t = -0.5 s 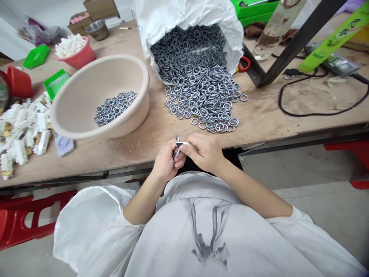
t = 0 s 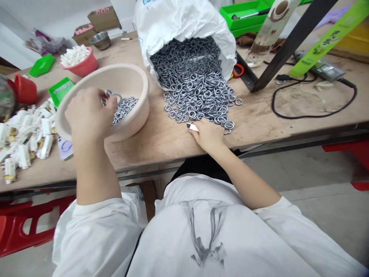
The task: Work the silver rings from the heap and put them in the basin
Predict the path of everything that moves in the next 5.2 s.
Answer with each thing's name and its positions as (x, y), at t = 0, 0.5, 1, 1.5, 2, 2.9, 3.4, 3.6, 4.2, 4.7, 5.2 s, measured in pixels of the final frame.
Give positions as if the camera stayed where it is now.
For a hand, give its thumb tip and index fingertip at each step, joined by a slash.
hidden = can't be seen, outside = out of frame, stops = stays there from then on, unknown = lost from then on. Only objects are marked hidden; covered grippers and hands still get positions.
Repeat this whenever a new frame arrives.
small trimming knife: (194, 128) (194, 132) (189, 142) (184, 150) (193, 130) (192, 128) (185, 143) (184, 144) (189, 119) (187, 133) (181, 147)
silver ring: hidden (183, 139) (182, 141) (178, 145) (182, 153) hidden hidden hidden (166, 153) (168, 155) (172, 158)
silver ring: hidden hidden hidden hidden hidden (186, 136) (177, 139) (177, 141) (167, 144) hidden hidden
silver ring: hidden hidden hidden hidden hidden hidden hidden hidden hidden (183, 145) (175, 142)
silver ring: hidden hidden hidden hidden hidden hidden hidden hidden (179, 129) (172, 137) (172, 137)
right hand: (191, 129)/(194, 128) (184, 131)/(185, 140) (179, 145)/(182, 143) (178, 154)/(187, 155) (186, 134)/(195, 142) (180, 126)/(188, 138) (179, 145)/(185, 150) (178, 143)/(188, 151) (185, 122)/(187, 124) (178, 135)/(183, 145) (176, 148)/(186, 153)

